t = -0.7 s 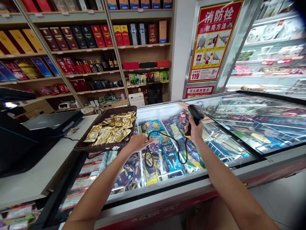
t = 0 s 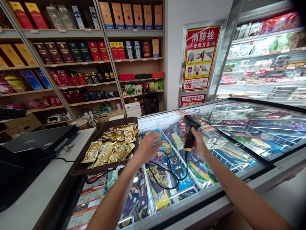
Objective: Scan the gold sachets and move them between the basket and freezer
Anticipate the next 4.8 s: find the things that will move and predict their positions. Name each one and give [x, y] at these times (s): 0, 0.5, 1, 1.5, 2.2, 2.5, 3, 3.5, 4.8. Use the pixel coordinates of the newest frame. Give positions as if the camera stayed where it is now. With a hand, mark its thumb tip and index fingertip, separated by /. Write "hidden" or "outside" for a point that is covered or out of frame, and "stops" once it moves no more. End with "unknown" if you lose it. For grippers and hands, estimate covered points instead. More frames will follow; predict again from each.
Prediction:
black corded barcode scanner: [191, 127] [129, 118] [113, 120] [111, 120] [126, 122] [134, 122] [136, 124] [119, 122] [143, 126]
gold sachet: hidden hidden [128, 129] [127, 128] [154, 120] [161, 115] [165, 117] hidden hidden
left hand: [164, 141]/[163, 138] [135, 119]/[134, 119] [122, 123]/[116, 124] [123, 122]/[117, 123] [135, 124]/[128, 129] [141, 127]/[135, 132] [143, 129]/[136, 132] [125, 126]/[118, 132] [149, 129]/[143, 135]
right hand: [191, 129]/[188, 132] [147, 124]/[144, 123] [130, 140]/[136, 133] [126, 141]/[134, 131] [158, 122]/[159, 123] [164, 118]/[163, 120] [167, 120]/[167, 121] [175, 123]/[176, 120] [171, 123]/[171, 124]

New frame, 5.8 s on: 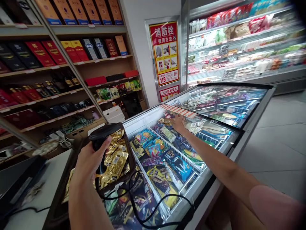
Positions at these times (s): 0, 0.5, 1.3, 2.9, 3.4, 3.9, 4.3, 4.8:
black corded barcode scanner: hidden [86, 142] [111, 134] [94, 142] [108, 140] [136, 139] [129, 138] [100, 144]
gold sachet: hidden [107, 149] [143, 127] hidden hidden hidden hidden hidden
gold sachet: hidden hidden hidden [118, 140] [151, 133] [159, 132] [163, 133] hidden
right hand: [172, 122]/[173, 116] [106, 154]/[113, 145] [147, 126]/[150, 127] [121, 146]/[123, 139] [147, 123]/[150, 122] [153, 121]/[155, 122] [157, 126]/[157, 126] [130, 138]/[130, 136]

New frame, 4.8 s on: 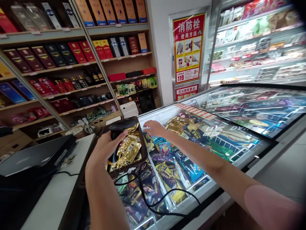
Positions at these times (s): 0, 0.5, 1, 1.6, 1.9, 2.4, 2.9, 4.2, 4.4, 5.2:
black corded barcode scanner: [120, 128] [119, 129] [143, 129] [145, 126] [139, 126] [116, 129] [116, 130] [122, 128] [123, 128] [113, 129]
gold sachet: hidden [130, 139] [168, 124] [178, 122] [175, 124] hidden hidden hidden hidden hidden
gold sachet: hidden hidden hidden hidden hidden hidden [126, 137] [186, 121] [177, 121] hidden
left hand: [129, 132]/[123, 139] [128, 132]/[122, 140] [149, 134]/[141, 140] [153, 133]/[144, 138] [146, 131]/[139, 137] [125, 133]/[118, 141] [125, 133]/[118, 142] unknown
right hand: [143, 129]/[144, 128] [135, 147]/[135, 142] [165, 116]/[166, 116] [178, 113]/[177, 114] [175, 123]/[180, 118] [143, 133]/[144, 130] [124, 145]/[129, 134] [192, 120]/[190, 118] [184, 121]/[183, 117] [130, 135]/[127, 138]

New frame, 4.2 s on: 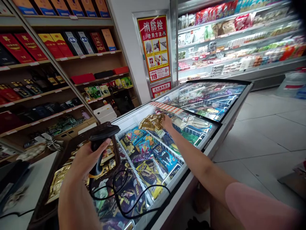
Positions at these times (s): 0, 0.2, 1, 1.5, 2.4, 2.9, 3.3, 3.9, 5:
black corded barcode scanner: [79, 145] [81, 145] [67, 149] [76, 145] [106, 136] [69, 150] [66, 152] [77, 144] [113, 136]
gold sachet: [159, 120] [151, 122] hidden hidden hidden hidden hidden hidden hidden
gold sachet: hidden hidden [93, 147] [120, 129] [151, 121] hidden hidden hidden hidden
gold sachet: hidden hidden hidden hidden hidden hidden hidden [110, 135] [148, 124]
right hand: [163, 119]/[162, 117] [156, 121]/[155, 117] [100, 147]/[98, 150] [126, 131]/[127, 133] [155, 121]/[154, 120] [119, 144]/[116, 143] [94, 173]/[100, 158] [117, 142]/[112, 142] [153, 128]/[152, 120]

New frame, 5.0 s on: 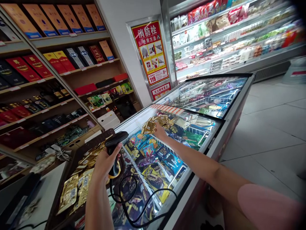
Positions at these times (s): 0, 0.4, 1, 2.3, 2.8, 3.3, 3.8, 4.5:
black corded barcode scanner: [115, 143] [87, 157] [59, 175] [114, 145] [115, 145] [86, 157] [48, 188] [77, 156]
gold sachet: hidden hidden hidden [140, 129] [144, 132] [146, 130] hidden hidden
left hand: [123, 144]/[119, 149] [97, 157]/[94, 162] [70, 171]/[69, 177] [122, 145]/[118, 153] [122, 146]/[119, 153] [97, 155]/[94, 162] [62, 177]/[60, 188] [85, 152]/[91, 154]
right hand: [155, 131]/[153, 123] [155, 129]/[154, 122] [101, 166]/[106, 160] [146, 130]/[149, 132] [149, 131]/[151, 131] [147, 133]/[146, 127] [92, 191]/[93, 172] [120, 133]/[121, 133]

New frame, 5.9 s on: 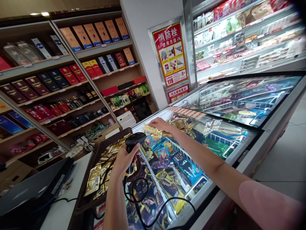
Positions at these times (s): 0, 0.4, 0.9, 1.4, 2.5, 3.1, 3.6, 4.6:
black corded barcode scanner: [134, 142] [136, 140] [128, 143] [105, 154] [112, 150] [124, 148] [123, 148] [81, 164]
gold sachet: [152, 132] [153, 129] [165, 131] hidden hidden hidden hidden hidden
gold sachet: hidden hidden hidden hidden [139, 126] [144, 133] [150, 133] hidden
left hand: [141, 144]/[137, 152] [143, 142]/[139, 149] [136, 142]/[133, 149] [115, 150]/[111, 157] [119, 149]/[118, 153] [128, 151]/[128, 155] [129, 150]/[128, 156] [84, 163]/[92, 160]
right hand: [148, 125]/[152, 128] [149, 123]/[151, 126] [163, 125]/[165, 126] [135, 137]/[136, 135] [138, 120]/[140, 119] [136, 125]/[136, 125] [144, 127]/[144, 127] [123, 132]/[107, 130]

